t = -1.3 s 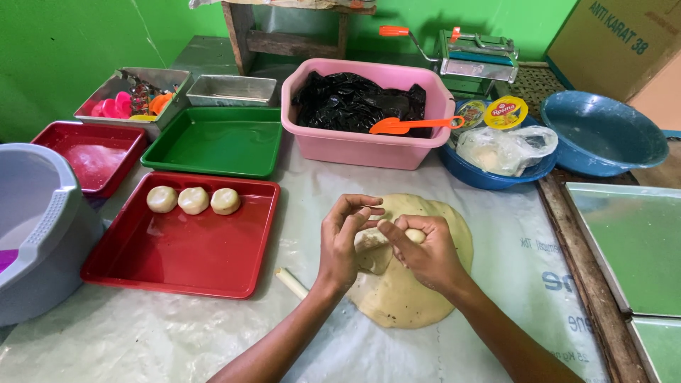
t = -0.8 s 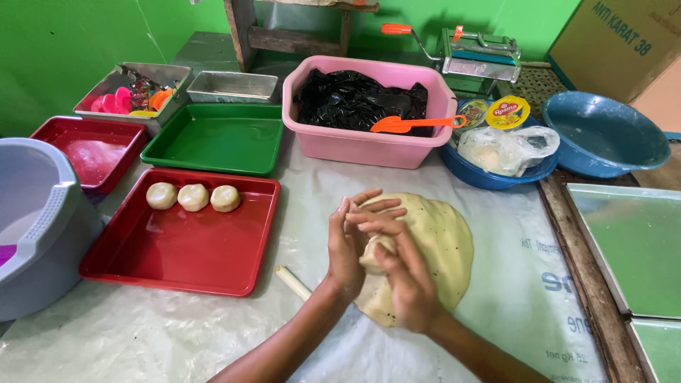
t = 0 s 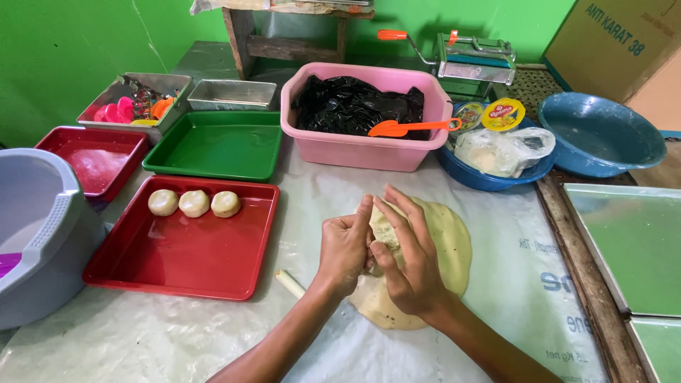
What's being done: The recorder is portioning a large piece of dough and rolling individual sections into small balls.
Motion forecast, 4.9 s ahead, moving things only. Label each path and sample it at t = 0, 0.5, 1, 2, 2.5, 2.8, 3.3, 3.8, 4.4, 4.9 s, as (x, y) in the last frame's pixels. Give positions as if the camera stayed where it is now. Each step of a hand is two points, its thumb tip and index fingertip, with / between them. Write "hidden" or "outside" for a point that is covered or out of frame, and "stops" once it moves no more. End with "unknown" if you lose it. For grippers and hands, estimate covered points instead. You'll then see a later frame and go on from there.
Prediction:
small dough ball: (377, 240) (356, 222) (350, 222) (343, 205) (360, 212) (359, 214) (370, 225) (381, 239) (393, 267) (411, 264)
left hand: (367, 199)/(361, 247) (363, 204)/(359, 202) (370, 209)/(360, 214) (372, 204)/(353, 185) (384, 213)/(375, 192) (380, 210)/(375, 197) (384, 221)/(390, 210) (356, 207)/(402, 209) (371, 257)/(389, 193) (401, 286)/(397, 195)
right hand: (377, 245)/(375, 200) (366, 240)/(371, 220) (366, 238)/(364, 228) (378, 250)/(373, 238) (379, 250)/(379, 249) (387, 229)/(380, 217) (404, 210)/(390, 191) (376, 234)/(374, 214) (401, 239)/(396, 179) (431, 241)/(423, 164)

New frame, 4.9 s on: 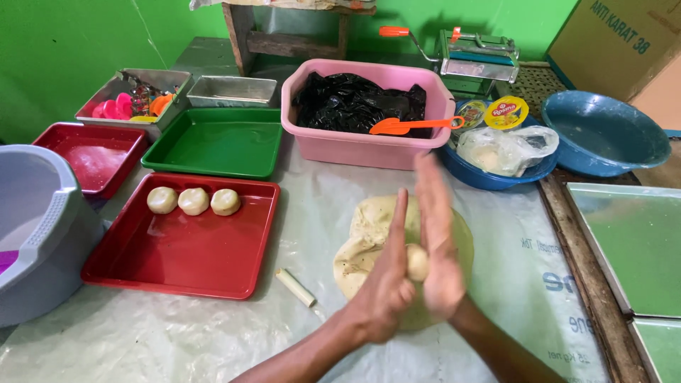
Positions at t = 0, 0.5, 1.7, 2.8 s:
small dough ball: (416, 263) hidden (362, 245) hidden
left hand: (408, 286)/(402, 192) (340, 222)/(328, 157) (334, 210)/(328, 152) (449, 324)/(440, 204)
right hand: (438, 240)/(430, 162) (368, 277)/(363, 199) (374, 257)/(362, 211) (446, 212)/(402, 180)

